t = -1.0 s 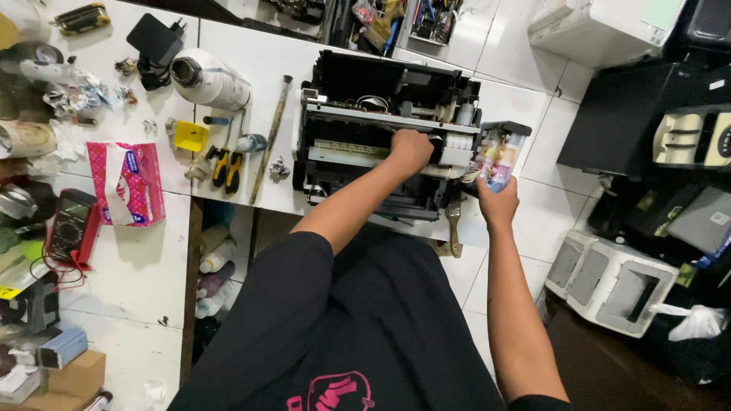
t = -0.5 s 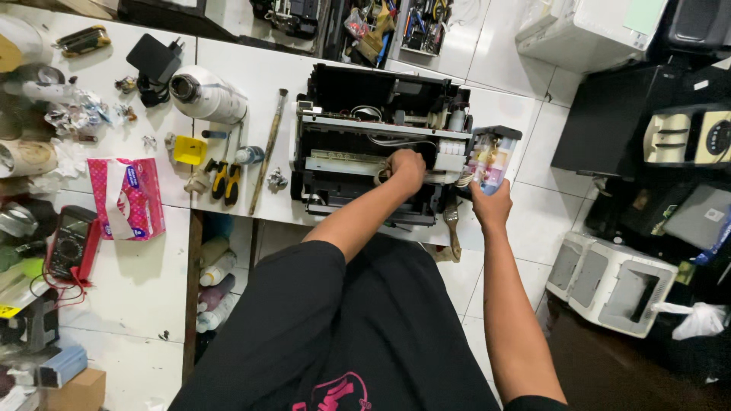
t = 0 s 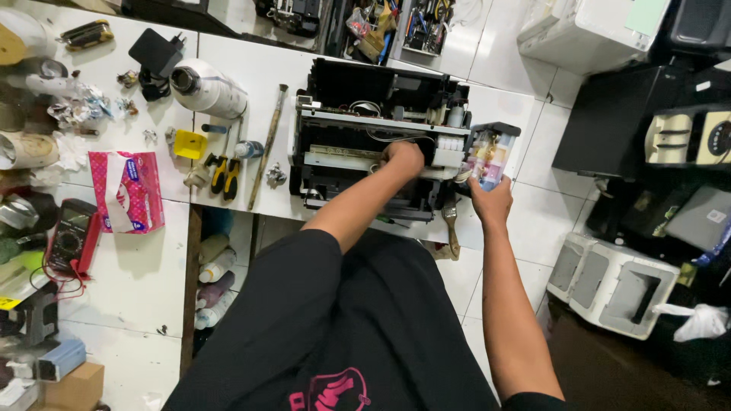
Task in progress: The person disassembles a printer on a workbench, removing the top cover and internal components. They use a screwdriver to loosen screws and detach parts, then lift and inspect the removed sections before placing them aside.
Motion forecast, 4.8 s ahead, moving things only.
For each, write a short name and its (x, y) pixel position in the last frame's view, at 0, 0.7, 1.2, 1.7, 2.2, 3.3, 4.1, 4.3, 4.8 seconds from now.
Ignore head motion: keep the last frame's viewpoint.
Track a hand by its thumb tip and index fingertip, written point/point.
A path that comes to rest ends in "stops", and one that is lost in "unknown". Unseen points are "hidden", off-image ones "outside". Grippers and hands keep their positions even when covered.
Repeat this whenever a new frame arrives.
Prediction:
white print head carriage: (449, 152) (403, 144) (392, 139) (392, 138) (393, 139) (394, 142) (397, 139) (393, 139) (389, 138)
left hand: (406, 167)/(404, 166) (402, 140)/(390, 118) (406, 150)/(388, 113) (401, 149)/(390, 115) (402, 149)/(392, 113) (403, 154)/(392, 117) (405, 149)/(393, 114) (403, 150)/(388, 116) (333, 130)/(330, 120)
right hand: (467, 179)/(497, 176) (414, 173)/(417, 144) (429, 189)/(423, 173) (426, 189)/(424, 182) (427, 190)/(425, 185) (433, 157)/(437, 159) (443, 128)/(440, 121) (440, 130)/(438, 120) (401, 155)/(405, 139)

